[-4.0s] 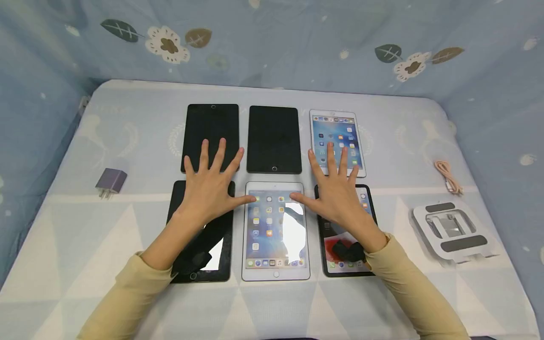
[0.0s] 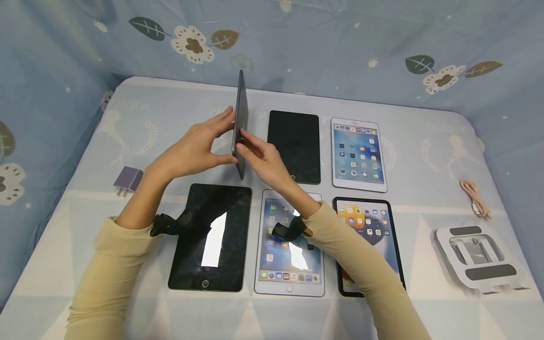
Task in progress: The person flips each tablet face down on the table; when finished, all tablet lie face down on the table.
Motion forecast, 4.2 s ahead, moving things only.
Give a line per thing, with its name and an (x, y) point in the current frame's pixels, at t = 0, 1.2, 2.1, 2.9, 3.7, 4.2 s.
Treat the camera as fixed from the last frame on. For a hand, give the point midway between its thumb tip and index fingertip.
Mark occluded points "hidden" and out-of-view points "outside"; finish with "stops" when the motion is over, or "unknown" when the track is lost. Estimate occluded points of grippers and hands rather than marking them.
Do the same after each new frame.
black tablet with gray back: (241, 125) (225, 137) stops
black tablet with gray back: (294, 146) (294, 146) (294, 146) (294, 146) (295, 142) (302, 137)
left hand: (233, 137) (198, 155) (207, 161) (272, 165) (275, 172) (289, 169)
right hand: (238, 138) (230, 162) (234, 159) (296, 157) (312, 151) (323, 144)

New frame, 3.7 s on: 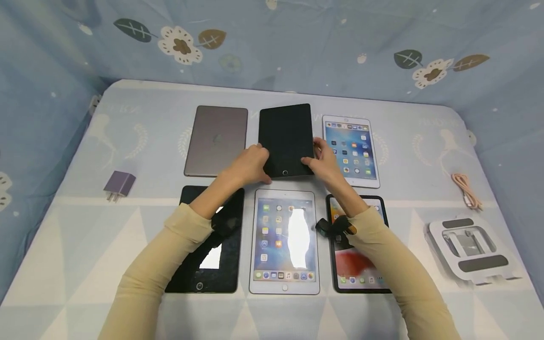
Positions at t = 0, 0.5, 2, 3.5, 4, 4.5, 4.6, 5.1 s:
black tablet with gray back: (286, 141) (293, 136) (305, 132) (279, 137) (282, 142) stops
left hand: (267, 171) (281, 167) (303, 163) (261, 158) (257, 171) stops
right hand: (304, 149) (314, 142) (318, 140) (282, 166) (288, 170) (290, 171) stops

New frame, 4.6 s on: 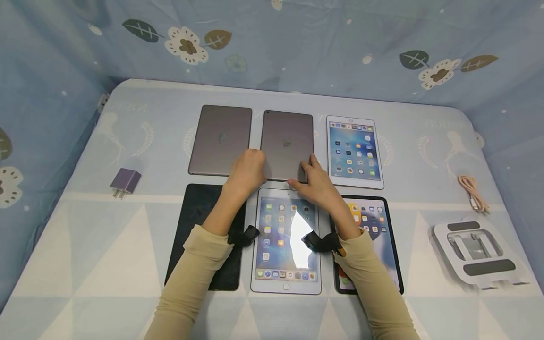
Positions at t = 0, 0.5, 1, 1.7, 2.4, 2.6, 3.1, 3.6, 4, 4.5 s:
white tablet with gold back: (354, 151) (354, 151) (354, 151) (354, 151) (354, 150) (356, 147) (374, 142) (382, 140) (379, 137) (372, 133)
left hand: (260, 173) (260, 172) (263, 172) (322, 173) (336, 179) (335, 178) (352, 179) (363, 177) (372, 171) (389, 154)
right hand: (294, 171) (295, 170) (298, 168) (363, 164) (375, 165) (381, 158) (403, 150) (409, 144) (403, 141) (390, 140)

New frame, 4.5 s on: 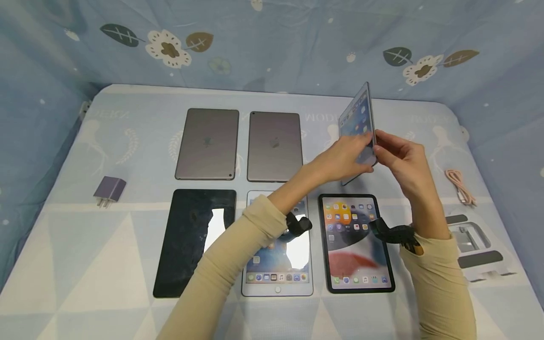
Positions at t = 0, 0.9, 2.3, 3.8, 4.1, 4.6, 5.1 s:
white tablet with gold back: (357, 132) (337, 133) (340, 147) stops
left hand: (374, 153) (339, 151) (319, 177) (184, 193) (175, 204) (169, 211) (171, 212)
right hand: (374, 138) (341, 157) (344, 172) (234, 193) (225, 197) (226, 205) (223, 195)

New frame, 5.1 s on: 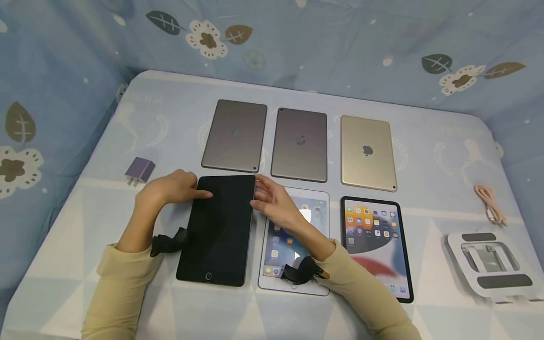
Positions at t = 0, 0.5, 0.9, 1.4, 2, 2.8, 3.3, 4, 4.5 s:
black tablet with gray back: (218, 229) (230, 225) (243, 223) (244, 223) (232, 220) (209, 223) (215, 228) (219, 227) (219, 227)
left hand: (199, 198) (220, 207) (231, 208) (243, 204) (235, 183) (185, 192) (195, 214) (253, 213) (272, 211)
right hand: (250, 187) (257, 178) (262, 174) (258, 174) (240, 185) (239, 222) (243, 224) (275, 208) (326, 205)

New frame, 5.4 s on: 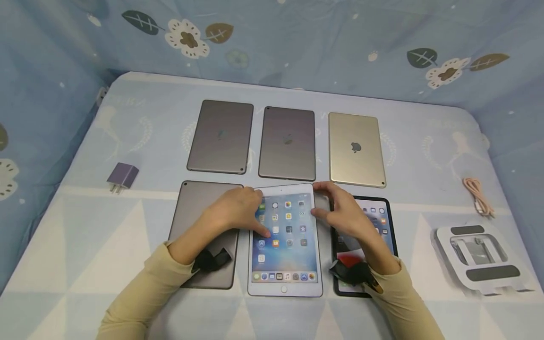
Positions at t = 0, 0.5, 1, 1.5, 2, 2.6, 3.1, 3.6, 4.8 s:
white tablet with gold back: (286, 239) (297, 236) (311, 242) (311, 243) (313, 244) (306, 243) (287, 240) stops
left hand: (260, 222) (273, 225) (290, 229) (301, 222) (304, 223) (306, 210) (286, 205) (268, 209) (276, 221)
right hand: (311, 198) (316, 191) (323, 189) (323, 190) (323, 191) (309, 189) (295, 210) (292, 216) (301, 218)

